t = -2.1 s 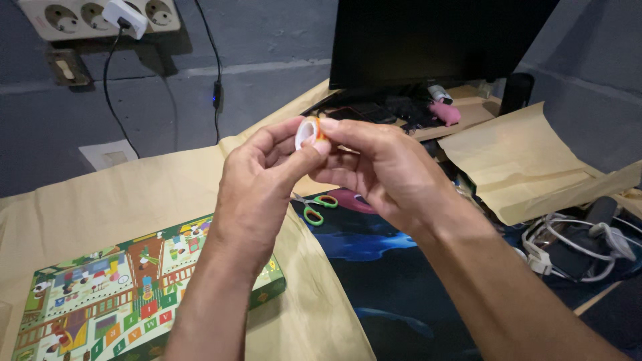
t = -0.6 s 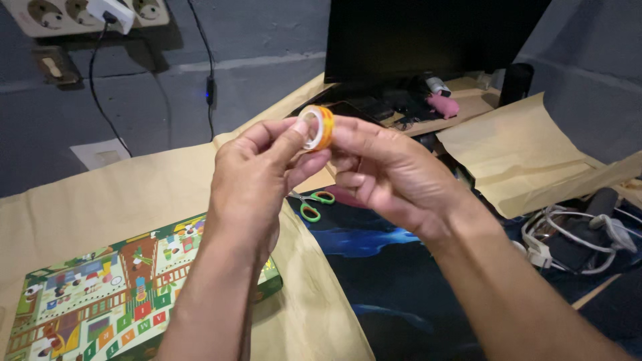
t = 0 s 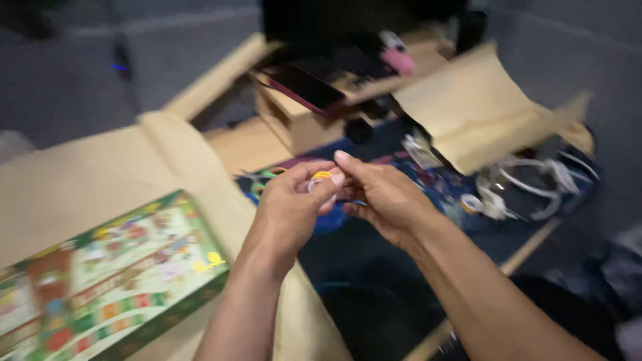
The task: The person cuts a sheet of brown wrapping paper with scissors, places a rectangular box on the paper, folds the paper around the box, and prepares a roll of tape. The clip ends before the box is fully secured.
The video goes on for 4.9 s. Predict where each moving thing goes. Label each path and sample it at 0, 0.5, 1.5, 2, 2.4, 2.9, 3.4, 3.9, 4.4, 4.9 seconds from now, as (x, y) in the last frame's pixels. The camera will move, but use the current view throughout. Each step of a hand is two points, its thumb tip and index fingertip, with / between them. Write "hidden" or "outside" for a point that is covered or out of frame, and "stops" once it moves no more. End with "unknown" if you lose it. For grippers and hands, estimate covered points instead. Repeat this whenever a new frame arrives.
small orange tape roll with white core: (321, 183) (438, 202) (403, 196) stops
small orange tape roll with white core: (470, 205) (457, 206) (380, 142) hidden hidden hidden hidden hidden hidden hidden
left hand: (341, 177)/(337, 168) (437, 209)/(426, 191) (366, 122)/(380, 142) (113, 124)/(159, 132) outside outside outside/(36, 88) (20, 62)/(39, 37) (43, 59)/(43, 31) (99, 100)/(80, 53)
right hand: (344, 158)/(330, 177) (447, 220)/(450, 211) (401, 136)/(388, 133) (185, 116)/(171, 110) outside outside (83, 45)/(66, 45) (100, 64)/(77, 57) (67, 88)/(49, 51) (107, 109)/(108, 98)

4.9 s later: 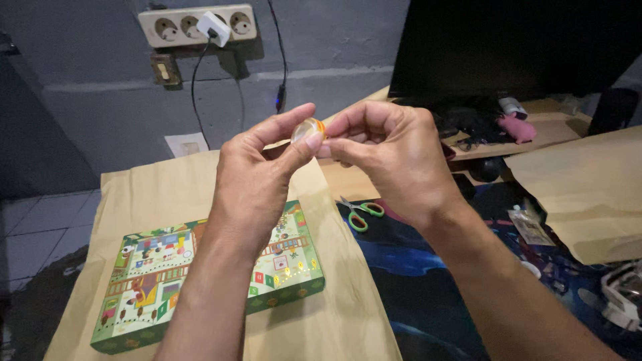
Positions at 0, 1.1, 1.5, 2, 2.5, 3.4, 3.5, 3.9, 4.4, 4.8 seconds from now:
small orange tape roll with white core: (309, 134) (321, 134) (330, 139) (323, 133) (335, 137) (334, 139) (335, 139) (331, 133) stops
left hand: (321, 138)/(311, 107) (338, 139)/(327, 106) (345, 151)/(339, 113) (336, 138)/(324, 110) (345, 156)/(337, 111) (344, 164)/(345, 117) (345, 163)/(347, 118) (344, 156)/(338, 111) stops
right hand: (323, 144)/(324, 137) (344, 143)/(343, 136) (346, 148)/(353, 151) (350, 140)/(345, 130) (349, 147)/(358, 146) (354, 136)/(350, 143) (355, 138)/(353, 148) (362, 135)/(352, 124) (350, 137)/(352, 136) (348, 139)/(348, 132)

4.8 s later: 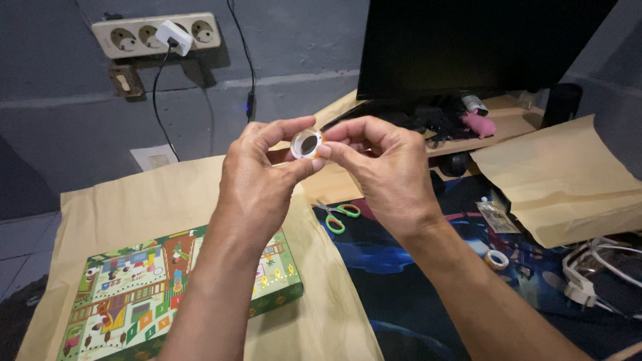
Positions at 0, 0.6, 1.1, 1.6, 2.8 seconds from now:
small orange tape roll with white core: (307, 144) (303, 142) (304, 147) (303, 144) (319, 158)
left hand: (324, 165)/(315, 121) (320, 162)/(310, 117) (316, 170)/(310, 124) (318, 164)/(307, 123) (335, 164)/(317, 161)
right hand: (324, 148)/(324, 140) (324, 147)/(323, 139) (320, 151)/(329, 148) (327, 140)/(325, 136) (333, 138)/(332, 150)

